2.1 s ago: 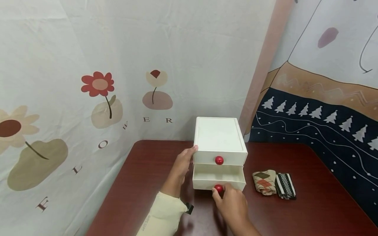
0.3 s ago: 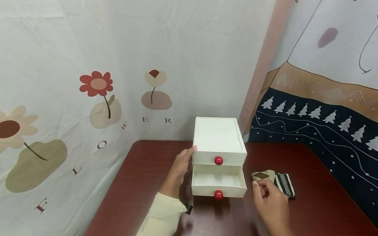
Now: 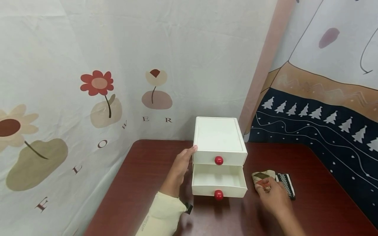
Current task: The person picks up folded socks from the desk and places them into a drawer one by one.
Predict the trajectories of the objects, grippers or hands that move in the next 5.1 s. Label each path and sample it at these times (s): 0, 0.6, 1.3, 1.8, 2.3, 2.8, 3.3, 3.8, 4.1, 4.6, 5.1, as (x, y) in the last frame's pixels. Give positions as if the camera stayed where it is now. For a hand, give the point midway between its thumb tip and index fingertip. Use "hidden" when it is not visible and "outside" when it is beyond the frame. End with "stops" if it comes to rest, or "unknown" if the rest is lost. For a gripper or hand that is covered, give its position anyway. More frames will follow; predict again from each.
folded beige argyle socks: (263, 180) (261, 180) (260, 181) (257, 182) (254, 182) (255, 181) (259, 178) (259, 177) (254, 177) (237, 177) (225, 177)
right hand: (254, 184) (258, 178) (257, 181) (253, 183) (250, 184) (251, 181) (255, 176) (259, 175) (254, 175) (236, 177) (224, 176)

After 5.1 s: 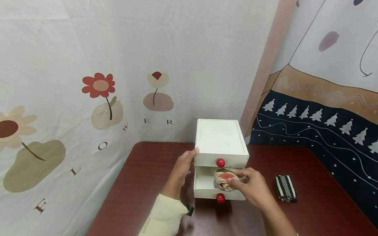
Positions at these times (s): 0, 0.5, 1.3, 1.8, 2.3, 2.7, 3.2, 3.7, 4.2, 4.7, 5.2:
white drawer with red knob: (219, 191) (219, 191) (219, 191) (219, 191) (219, 191) (219, 191) (221, 189) (220, 185) (219, 177) (219, 174) (219, 172)
folded beige argyle socks: (227, 179) (222, 179) (217, 178) (218, 178) (219, 177) (219, 177) (219, 177) (219, 177) (219, 177) hidden hidden
right hand: (226, 178) (223, 178) (218, 183) (219, 184) (220, 186) (215, 198) (214, 205) (212, 199) (213, 190) (213, 185) (213, 182)

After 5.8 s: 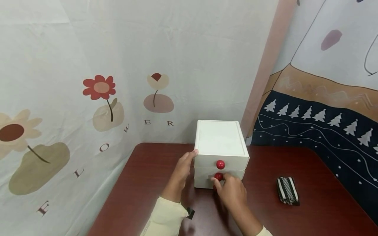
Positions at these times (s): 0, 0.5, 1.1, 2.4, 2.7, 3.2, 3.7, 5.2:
white drawer with red knob: (213, 184) (213, 184) (217, 184) (217, 199) (217, 202) (216, 206) stops
right hand: (211, 182) (211, 191) (212, 189) (212, 210) (212, 214) (213, 221) (213, 223) (279, 191)

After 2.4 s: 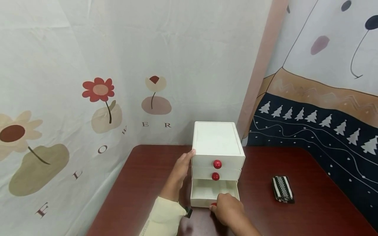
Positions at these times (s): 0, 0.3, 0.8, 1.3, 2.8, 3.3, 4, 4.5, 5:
white drawer with red knob: (214, 197) (214, 200) (213, 203) stops
folded black-and-white striped socks: (283, 189) (283, 189) (283, 189) (283, 189) (279, 188) (277, 188) (268, 190) (253, 192) (234, 195)
right hand: (210, 209) (210, 213) (211, 220) (211, 222) (274, 189) (272, 190) (261, 188) (249, 191) (231, 191)

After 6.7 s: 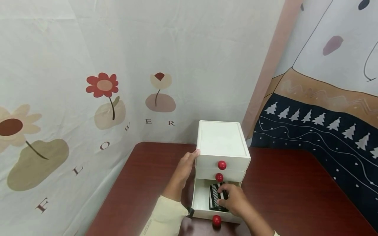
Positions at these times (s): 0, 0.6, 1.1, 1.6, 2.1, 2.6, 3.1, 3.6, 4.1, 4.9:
white drawer with red knob: (217, 212) (217, 212) (217, 212) (216, 211) (217, 207) (217, 201) (217, 194) (216, 187) stops
right hand: (212, 199) (211, 201) (210, 208) (211, 226) (212, 221) (212, 213) (212, 205) (212, 198) (212, 193) (212, 192)

